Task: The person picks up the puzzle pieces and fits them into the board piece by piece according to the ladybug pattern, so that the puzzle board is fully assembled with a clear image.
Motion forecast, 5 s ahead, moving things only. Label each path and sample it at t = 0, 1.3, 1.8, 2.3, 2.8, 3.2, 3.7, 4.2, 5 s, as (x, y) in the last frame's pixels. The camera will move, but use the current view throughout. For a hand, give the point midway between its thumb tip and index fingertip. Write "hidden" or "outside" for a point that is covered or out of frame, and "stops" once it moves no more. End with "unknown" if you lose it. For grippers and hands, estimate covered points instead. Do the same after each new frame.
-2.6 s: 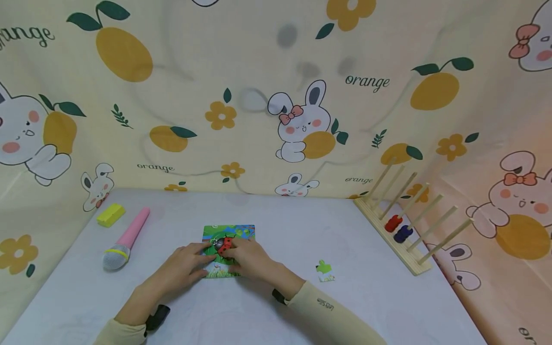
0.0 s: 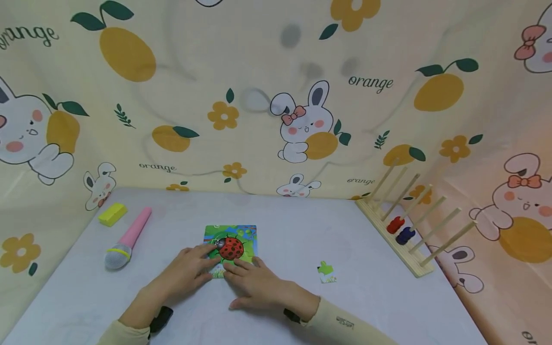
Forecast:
green jigsaw piece: (326, 272) (326, 270) (327, 271) (328, 271) (327, 271) (328, 271) (328, 271) (329, 271) (283, 263)
right hand: (231, 289) (326, 271) (329, 270) (327, 272) (328, 272) (329, 273) (329, 271) (329, 275) (286, 262)

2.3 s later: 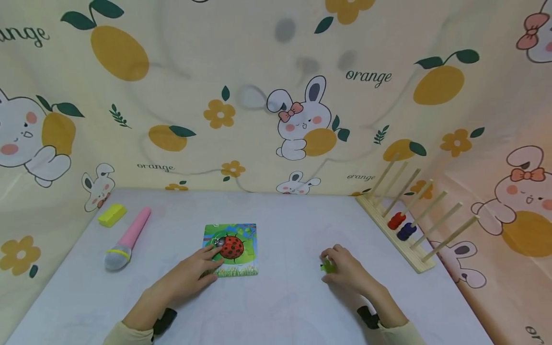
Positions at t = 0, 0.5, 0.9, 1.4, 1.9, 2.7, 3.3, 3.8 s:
green jigsaw piece: (328, 268) (328, 269) (328, 268) (328, 269) (329, 269) (282, 262) (247, 254) (246, 255)
right hand: (328, 269) (328, 269) (329, 271) (329, 269) (330, 272) (286, 260) (250, 256) (246, 258)

